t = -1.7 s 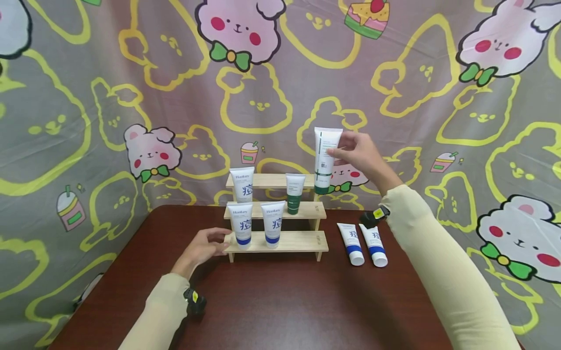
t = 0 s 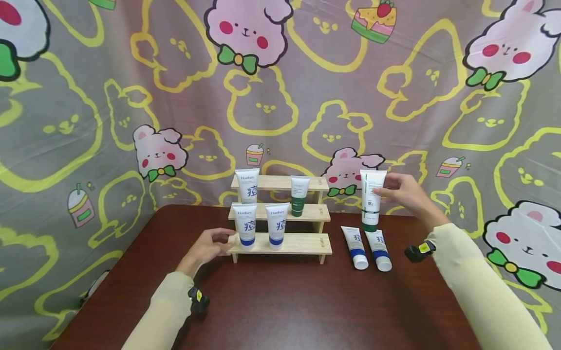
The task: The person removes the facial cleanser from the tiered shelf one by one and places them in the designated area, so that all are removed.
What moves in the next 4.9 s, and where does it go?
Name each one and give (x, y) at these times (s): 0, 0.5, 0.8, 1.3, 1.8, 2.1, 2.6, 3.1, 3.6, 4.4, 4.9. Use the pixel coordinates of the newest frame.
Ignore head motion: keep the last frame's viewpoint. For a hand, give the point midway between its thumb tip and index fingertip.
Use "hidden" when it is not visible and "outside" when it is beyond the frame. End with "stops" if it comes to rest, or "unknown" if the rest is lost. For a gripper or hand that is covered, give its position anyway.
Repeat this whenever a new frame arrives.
large white tube with green cap: (372, 200) (383, 209) (388, 214) (397, 221) (402, 226) (403, 231) (403, 238) (403, 242) (404, 242) (404, 244) (402, 247)
right hand: (374, 185) (386, 195) (391, 199) (398, 206) (404, 212) (405, 216) (404, 222) (405, 228) (408, 228) (409, 229) (407, 233)

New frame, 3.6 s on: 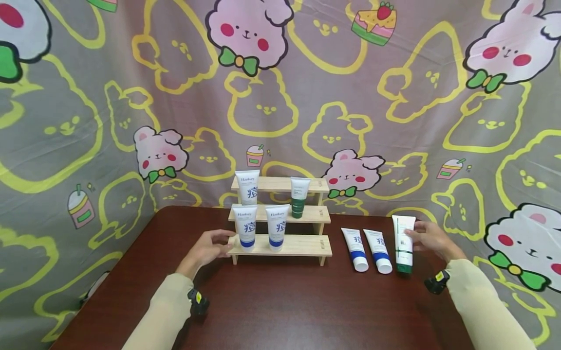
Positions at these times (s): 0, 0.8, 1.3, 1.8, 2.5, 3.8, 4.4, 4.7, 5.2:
right hand: (408, 230) (409, 231) (408, 235) (410, 238) (410, 239) (410, 223) (374, 206) (358, 207) (340, 207)

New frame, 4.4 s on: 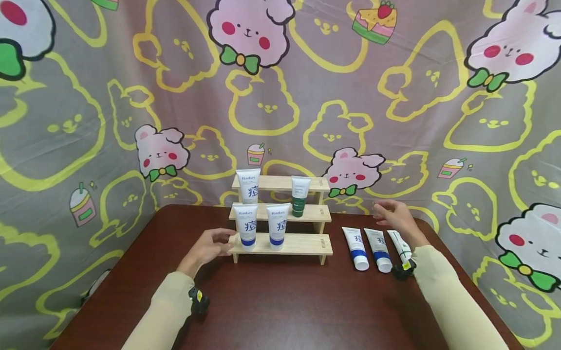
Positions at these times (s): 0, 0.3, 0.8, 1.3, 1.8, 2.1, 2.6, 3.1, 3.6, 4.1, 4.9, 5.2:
right hand: (375, 205) (359, 206) (341, 206) (323, 206) (313, 205) (307, 205) (302, 204) (300, 203) (300, 202) (301, 202) (305, 200) (309, 200)

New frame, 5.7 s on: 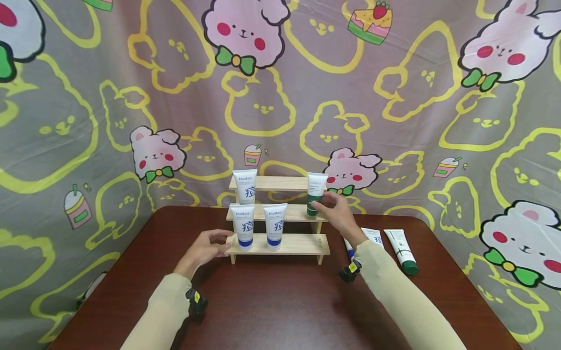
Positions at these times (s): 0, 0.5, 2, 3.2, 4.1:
small white and green tube: (315, 194) (325, 194) (355, 194) (383, 201) (401, 211)
right hand: (315, 200) (325, 200) (355, 200) (385, 207) (403, 217)

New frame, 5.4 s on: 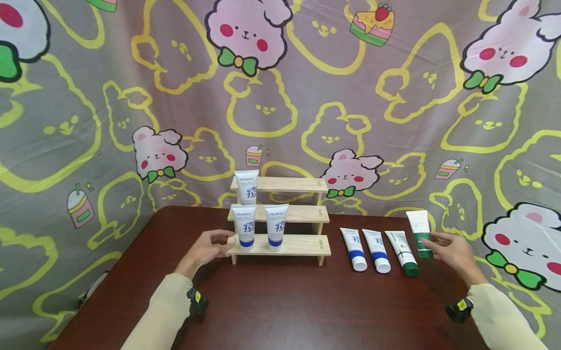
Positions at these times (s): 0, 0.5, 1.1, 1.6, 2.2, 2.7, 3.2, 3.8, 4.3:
small white and green tube: (422, 234) (427, 246) (428, 257) stops
right hand: (429, 239) (435, 249) (435, 257) (438, 259) (438, 259) (440, 260) (431, 244) (399, 217) (369, 204)

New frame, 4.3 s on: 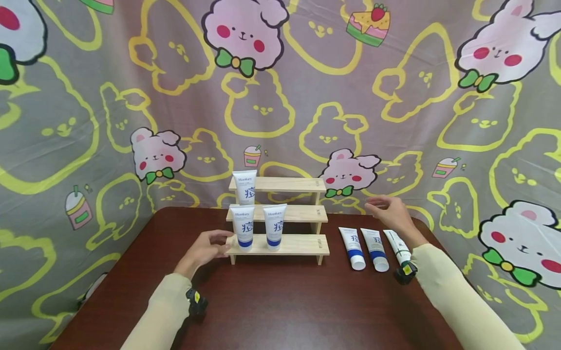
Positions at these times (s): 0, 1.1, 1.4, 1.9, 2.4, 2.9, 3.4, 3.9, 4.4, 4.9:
white tube with blue band: (245, 192) (245, 192) (245, 192) (245, 192) (245, 192) (245, 192) (245, 191) (251, 184) (263, 165) (282, 158)
right hand: (366, 203) (302, 190) (291, 187) (271, 184) (257, 185) (249, 190) (248, 192) (253, 180) (266, 162) (284, 152)

